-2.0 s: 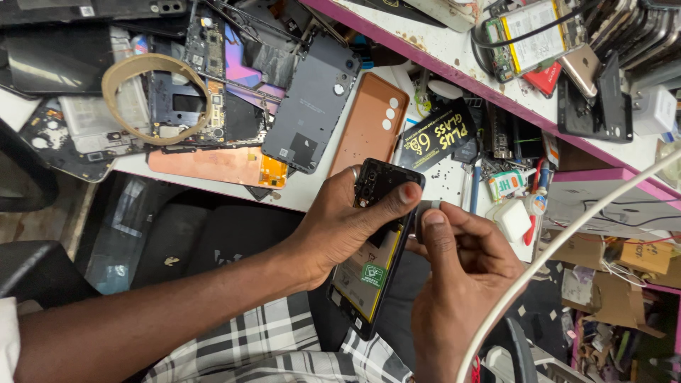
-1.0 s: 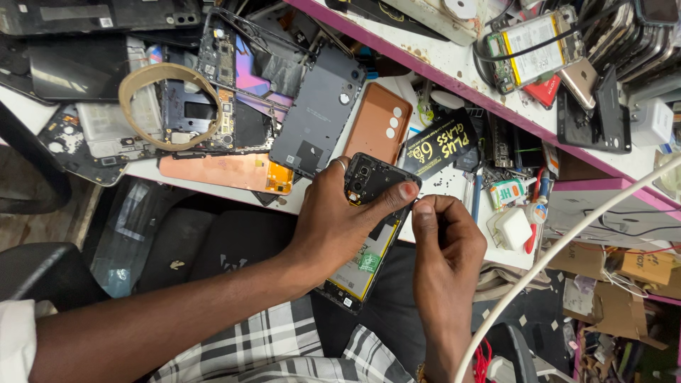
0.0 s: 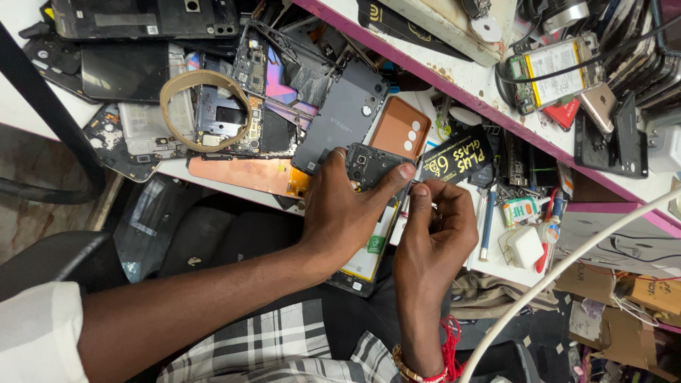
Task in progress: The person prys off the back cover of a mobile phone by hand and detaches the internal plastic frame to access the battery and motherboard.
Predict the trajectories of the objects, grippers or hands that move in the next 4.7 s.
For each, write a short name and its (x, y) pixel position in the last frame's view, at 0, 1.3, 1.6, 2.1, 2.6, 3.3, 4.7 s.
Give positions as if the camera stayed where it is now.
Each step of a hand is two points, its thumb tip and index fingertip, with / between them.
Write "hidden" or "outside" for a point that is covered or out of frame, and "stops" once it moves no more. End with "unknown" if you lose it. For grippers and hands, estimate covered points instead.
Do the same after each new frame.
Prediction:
black smartphone with open back: (369, 219) (366, 224) (381, 253) (372, 275) (438, 224) (391, 210) (405, 235)
small thin metal pry blade: (415, 185) (449, 189) (453, 218) (489, 225) (520, 230) hidden (469, 212)
left hand: (411, 174)/(364, 174) (402, 160)/(391, 185) (428, 161)/(424, 208) (425, 257)/(427, 292) (413, 162)/(444, 211) (417, 176)/(418, 175) (437, 228)/(449, 205)
right hand: (423, 187)/(423, 186) (440, 190)/(442, 159) (455, 229)/(457, 217) (464, 219)/(468, 213) (515, 229)/(520, 226) (459, 247)/(462, 240) (466, 222)/(483, 225)

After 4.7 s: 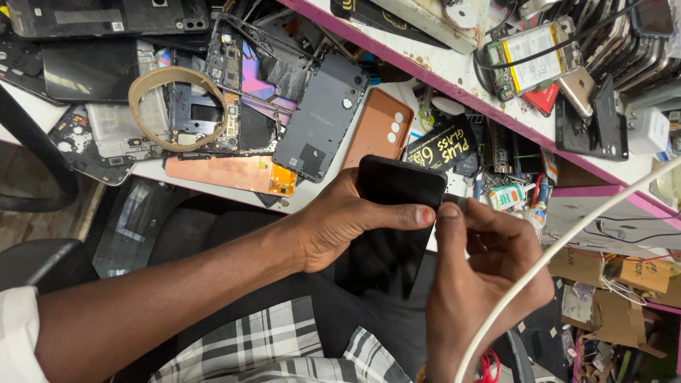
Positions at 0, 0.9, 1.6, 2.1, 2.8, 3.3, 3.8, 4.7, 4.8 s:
black smartphone with open back: (389, 227) (380, 216) (383, 218) (384, 221) (386, 218) (383, 214) (382, 210) stops
small thin metal pry blade: (453, 200) (430, 183) (433, 179) (442, 188) (437, 194) (440, 206) (429, 216) (419, 217) (421, 211)
left hand: (421, 218)/(434, 193) (408, 209)/(418, 187) (412, 210)/(420, 185) (413, 213)/(420, 191) (414, 217)/(422, 195) (411, 198)/(413, 178) (410, 190)/(413, 166) (411, 194)/(409, 173) (409, 188)/(407, 167)
right hand: (451, 210)/(467, 213) (433, 195)/(443, 200) (435, 176)/(446, 172) (442, 198)/(457, 191) (438, 199)/(445, 203) (438, 202)/(458, 204) (430, 226)/(441, 216) (416, 223)/(424, 221) (423, 218)/(431, 217)

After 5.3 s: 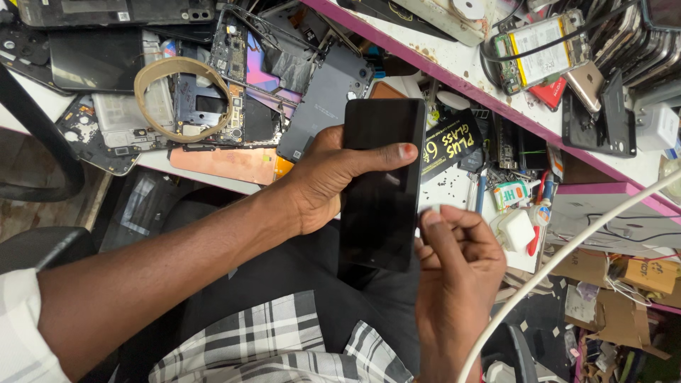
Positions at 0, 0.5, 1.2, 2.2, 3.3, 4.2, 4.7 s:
black smartphone with open back: (381, 184) (378, 185) (378, 170) (376, 168) (373, 163) (396, 149) (390, 144)
small thin metal pry blade: (431, 210) (423, 222) (428, 232) (421, 235) (431, 241) (430, 222) (445, 220)
left hand: (408, 155)/(406, 151) (405, 155)/(402, 150) (403, 134)/(403, 136) (403, 140)/(395, 133) (389, 121)/(388, 128) (420, 196)/(417, 164) (419, 184)/(415, 167)
right hand: (434, 217)/(438, 209) (428, 230)/(437, 224) (433, 243)/(438, 237) (427, 241)/(435, 238) (437, 246)/(441, 244) (427, 229)/(435, 233) (447, 228)/(455, 226)

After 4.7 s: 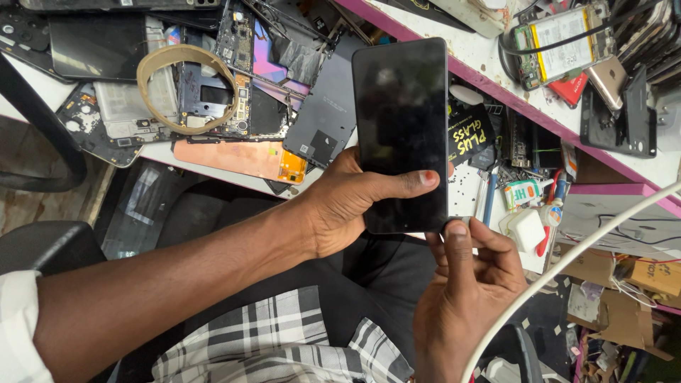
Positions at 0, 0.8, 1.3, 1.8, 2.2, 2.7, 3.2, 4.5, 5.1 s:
black smartphone with open back: (403, 138) (401, 133) (403, 130) (408, 133) (399, 132) (414, 158) (413, 259) (420, 234) (405, 251)
small thin metal pry blade: (458, 220) (460, 221) (449, 221) (451, 218) (462, 223) hidden hidden (472, 196) (461, 196)
left hand: (433, 182)/(429, 164) (430, 177)/(433, 163) (431, 191)/(431, 163) (435, 195)/(429, 162) (427, 182)/(428, 166) (434, 176)/(435, 177) (435, 281)/(435, 259) (445, 234)/(433, 219) (440, 239)/(417, 234)
right hand: (459, 228)/(468, 226) (461, 227)/(470, 233) (452, 228)/(456, 241) (450, 225)/(455, 237) (475, 231)/(491, 233) (457, 234)/(457, 257) (478, 249)/(484, 245) (484, 209)/(492, 188) (465, 199)/(474, 201)

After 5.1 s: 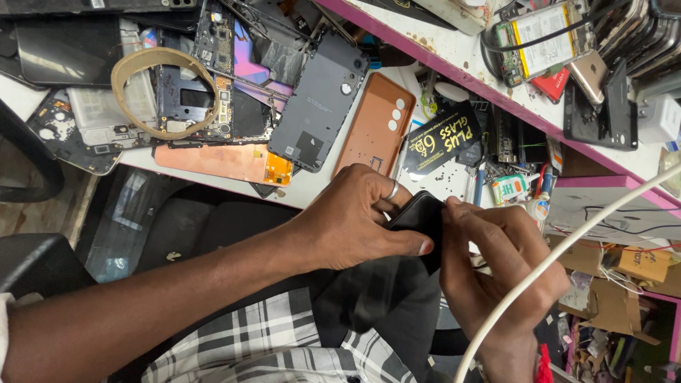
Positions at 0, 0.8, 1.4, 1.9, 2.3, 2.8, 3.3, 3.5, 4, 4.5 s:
black smartphone with open back: (392, 259) (393, 260) (386, 259) (383, 270) (393, 264) (401, 264) (396, 267) (397, 267) (395, 268) (379, 274)
small thin metal pry blade: (446, 202) (450, 207) (442, 208) (441, 216) (448, 216) (458, 217) (456, 216) (458, 216) (456, 214) (430, 224)
left hand: (426, 246)/(404, 241) (429, 251)/(415, 234) (422, 250)/(411, 236) (424, 254)/(415, 240) (428, 259)/(417, 242) (435, 262)/(428, 239) (443, 260)/(429, 240) (441, 261)/(427, 243) (440, 258)/(424, 244) (417, 264)/(397, 247)
right hand: (450, 205)/(458, 208) (458, 215)/(464, 199) (453, 212)/(459, 210) (443, 219)/(453, 224) (454, 225)/(456, 212) (466, 228)/(472, 214) (464, 226)/(470, 211) (464, 225)/(470, 210) (467, 223)/(472, 210) (442, 233)/(444, 228)

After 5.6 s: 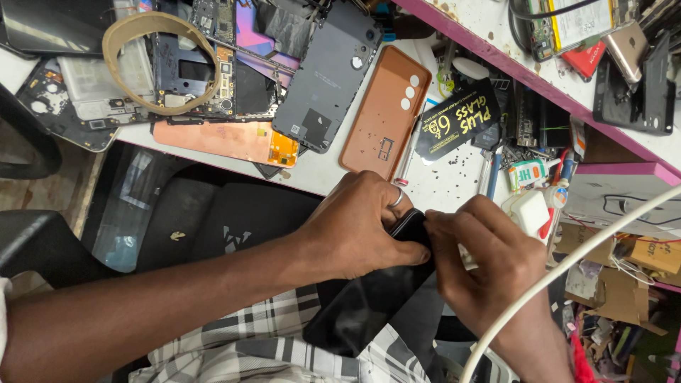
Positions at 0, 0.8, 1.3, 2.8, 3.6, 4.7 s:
black smartphone with open back: (375, 283) (421, 260) (416, 264) (385, 295) (424, 262) (405, 272)
small thin metal pry blade: (425, 216) (475, 234) (477, 233) (446, 222) (487, 227) (484, 226)
left hand: (425, 256)/(405, 246) (444, 275)/(437, 256) (451, 275)/(443, 257) (442, 258)/(385, 247) (453, 270)/(449, 250) (455, 265)/(443, 252)
right hand: (436, 231)/(434, 221) (489, 245)/(500, 234) (491, 242)/(503, 234) (462, 242)/(459, 224) (494, 241)/(495, 230) (489, 234)/(496, 229)

